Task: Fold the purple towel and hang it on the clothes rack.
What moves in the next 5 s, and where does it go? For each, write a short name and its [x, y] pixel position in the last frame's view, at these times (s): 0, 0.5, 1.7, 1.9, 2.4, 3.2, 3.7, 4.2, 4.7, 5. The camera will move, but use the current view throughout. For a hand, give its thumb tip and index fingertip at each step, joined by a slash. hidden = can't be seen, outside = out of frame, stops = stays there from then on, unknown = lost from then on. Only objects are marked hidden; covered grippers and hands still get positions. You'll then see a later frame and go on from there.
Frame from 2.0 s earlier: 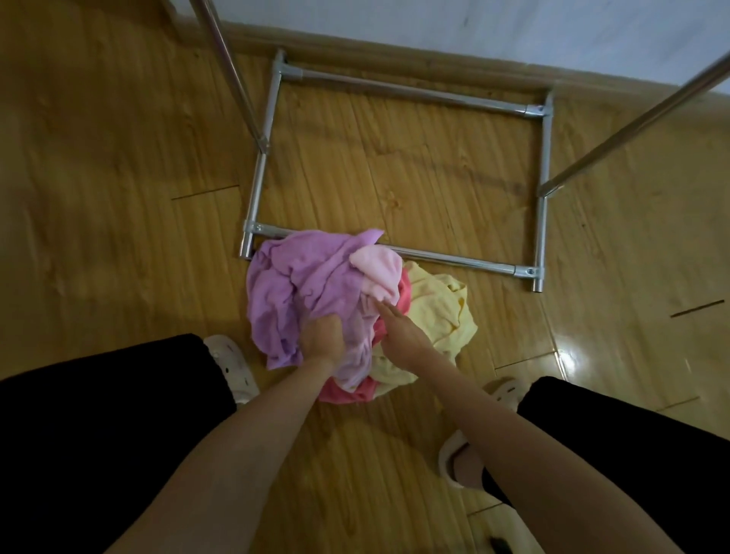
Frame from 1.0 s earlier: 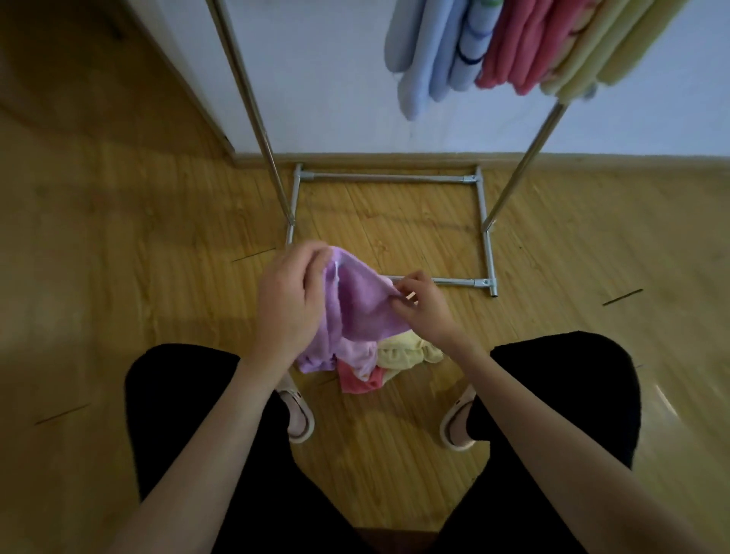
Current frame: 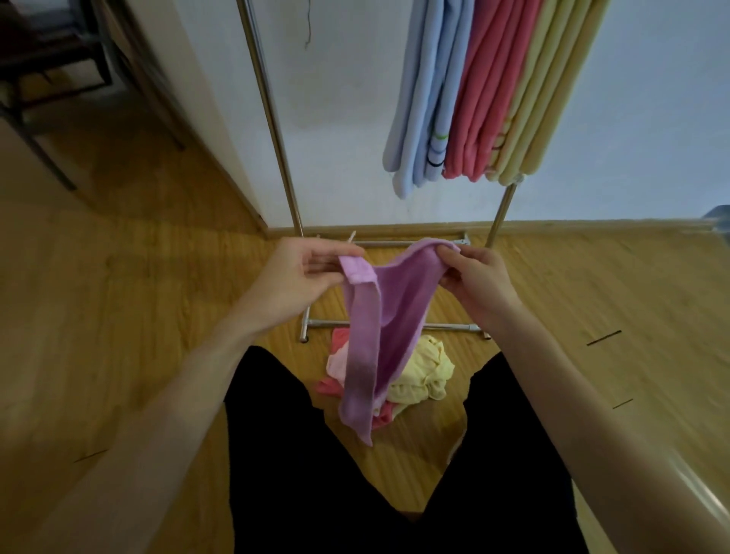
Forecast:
purple towel: [382, 326] [386, 340] [397, 343] [408, 337] [404, 328] [401, 278] [402, 272] [413, 317] [396, 333] [391, 320]
left hand: [341, 276]/[361, 249] [390, 277]/[411, 280] [414, 288]/[420, 276] [389, 304]/[400, 297] [352, 263]/[354, 241] [349, 163]/[353, 158] [389, 224]/[419, 218] [416, 285]/[420, 276] [431, 219]/[422, 226] [422, 204]/[417, 198]
right hand: [438, 251]/[430, 254] [423, 256]/[418, 252] [443, 253]/[425, 245] [462, 248]/[447, 244] [468, 249]/[453, 244] [499, 168]/[482, 163] [479, 137]/[462, 136] [444, 176]/[429, 175] [426, 195]/[411, 191] [423, 204]/[408, 190]

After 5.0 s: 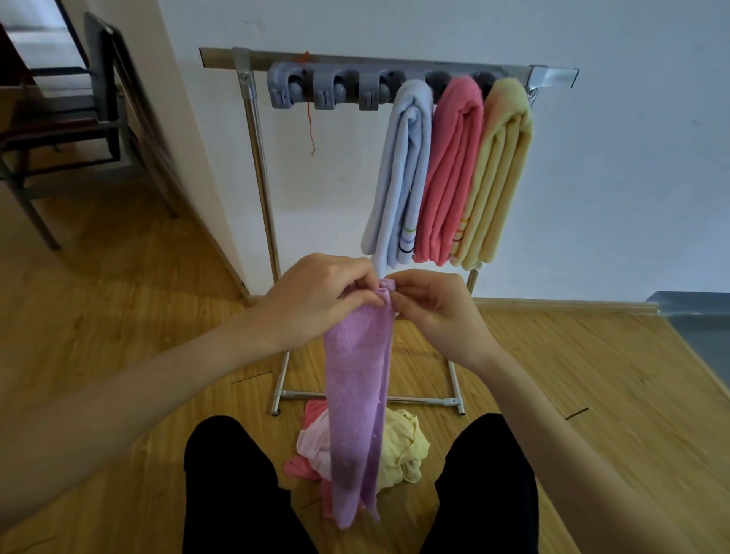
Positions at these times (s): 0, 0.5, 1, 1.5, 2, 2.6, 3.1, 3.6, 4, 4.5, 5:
purple towel: [357, 394] [358, 362] [378, 360] [372, 362] [376, 337] [363, 366] [367, 379] [371, 326] [355, 179] [324, 179] [343, 168]
left hand: [385, 295]/[382, 289] [402, 267]/[391, 256] [369, 280]/[364, 262] [370, 283]/[363, 263] [358, 408]/[351, 407] [395, 343]/[392, 348] [387, 338]/[390, 347] [329, 303]/[340, 312] [324, 194]/[342, 159] [320, 105]/[344, 64] [345, 94]/[367, 67]
right hand: [387, 293]/[375, 282] [387, 284]/[383, 258] [407, 269]/[396, 248] [395, 259]/[390, 260] [422, 256]/[413, 258] [438, 408]/[436, 399] [400, 377]/[392, 373] [434, 317]/[403, 310] [401, 195]/[373, 178] [373, 126]/[384, 93] [364, 142]/[378, 115]

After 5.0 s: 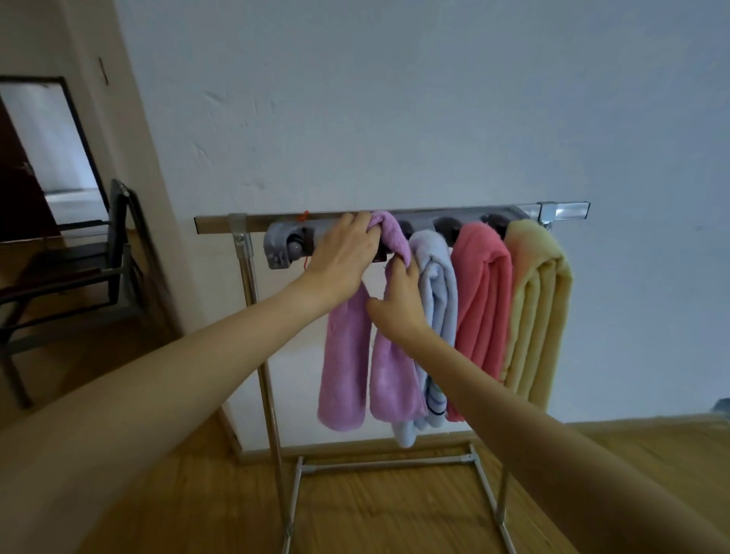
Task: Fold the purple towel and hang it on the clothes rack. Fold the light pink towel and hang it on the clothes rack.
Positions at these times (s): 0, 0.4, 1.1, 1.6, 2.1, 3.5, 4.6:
purple towel: [354, 331] [372, 348] [377, 339] [377, 353] [365, 376] hidden [417, 506]
left hand: [350, 252]/[372, 224] [356, 272]/[376, 255] [372, 372]/[352, 349] [324, 401]/[313, 401] [332, 419]/[325, 413] outside outside
right hand: [376, 301]/[388, 269] [396, 333]/[389, 307] [384, 343]/[415, 303] [381, 382]/[386, 380] [373, 405]/[379, 400] outside outside

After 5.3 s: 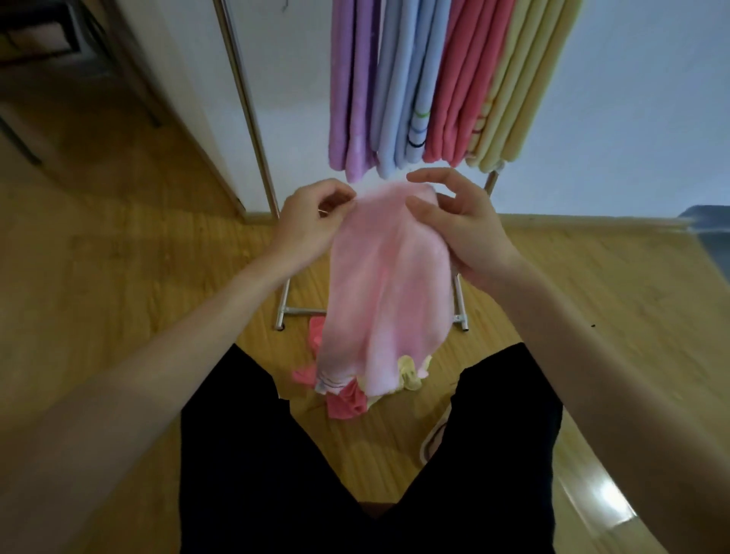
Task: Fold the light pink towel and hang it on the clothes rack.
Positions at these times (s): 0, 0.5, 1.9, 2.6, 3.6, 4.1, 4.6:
light pink towel: [382, 286] [380, 297] [326, 273] [297, 253] [283, 269] [268, 253] [299, 285]
left hand: [353, 203]/[358, 201] [384, 324]/[362, 285] [345, 161]/[359, 178] [320, 160]/[318, 184] [243, 148]/[261, 156] [248, 131]/[259, 143] [238, 178]/[250, 184]
right hand: [411, 205]/[408, 185] [400, 195]/[402, 197] [387, 235]/[380, 229] [400, 211]/[390, 227] [360, 261]/[349, 252] [312, 258]/[346, 251] [373, 213]/[369, 212]

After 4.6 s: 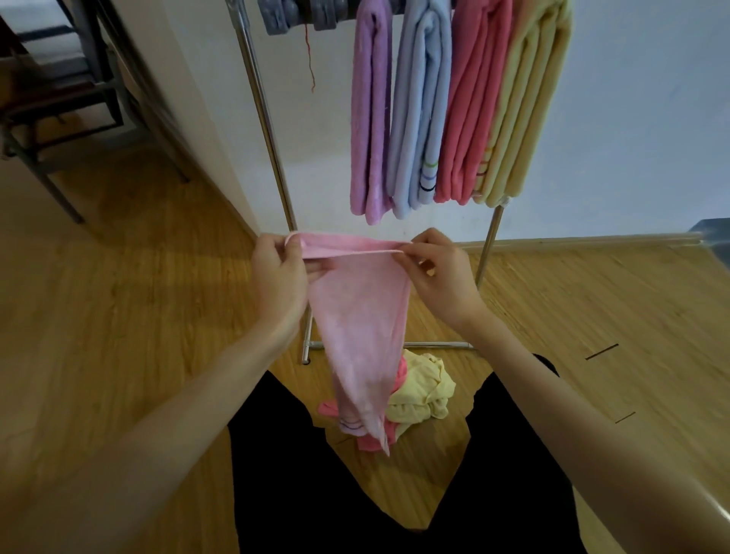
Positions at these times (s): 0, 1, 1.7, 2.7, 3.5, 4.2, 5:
light pink towel: [363, 320] [383, 323] [402, 342] [396, 337] [402, 339] [406, 289] [395, 324]
left hand: [290, 235]/[299, 238] [327, 265]/[323, 275] [356, 305]/[399, 304] [414, 275]/[402, 275] [431, 251]/[420, 245] [383, 299]/[371, 257] [396, 291]/[401, 299]
right hand: [400, 255]/[396, 254] [438, 258]/[438, 253] [436, 247]/[430, 245] [420, 250]/[419, 245] [425, 258]/[412, 238] [434, 195]/[423, 189] [491, 294]/[486, 284]

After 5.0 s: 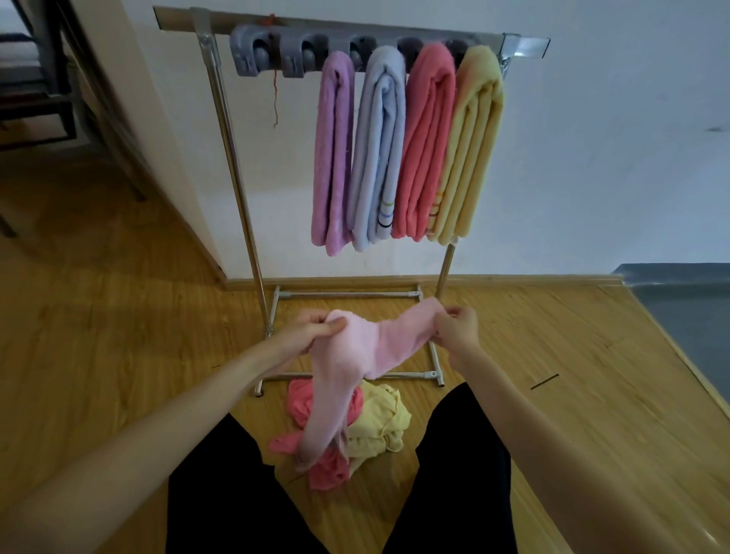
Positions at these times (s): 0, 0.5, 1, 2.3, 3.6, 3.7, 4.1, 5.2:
purple towel: [333, 153] [333, 153] [333, 153] [333, 153] [333, 153] [333, 153] [333, 153] [304, 145]
light pink towel: [348, 354] [339, 361] [358, 318] [329, 44] [336, 62] [336, 63] [338, 64] [343, 138]
left hand: [349, 322]/[353, 329] [372, 318]/[373, 330] [336, 318]/[323, 329] [279, 51]/[302, 25] [321, 141]/[294, 89] [321, 157]/[289, 123] [282, 176]/[273, 168] [283, 186]/[272, 178]
right hand: [439, 326]/[435, 316] [380, 333]/[354, 327] [390, 282]/[391, 293] [381, 69]/[364, 48] [356, 146]/[354, 100] [355, 152]/[364, 107] [357, 171]/[366, 171] [327, 190]/[338, 184]

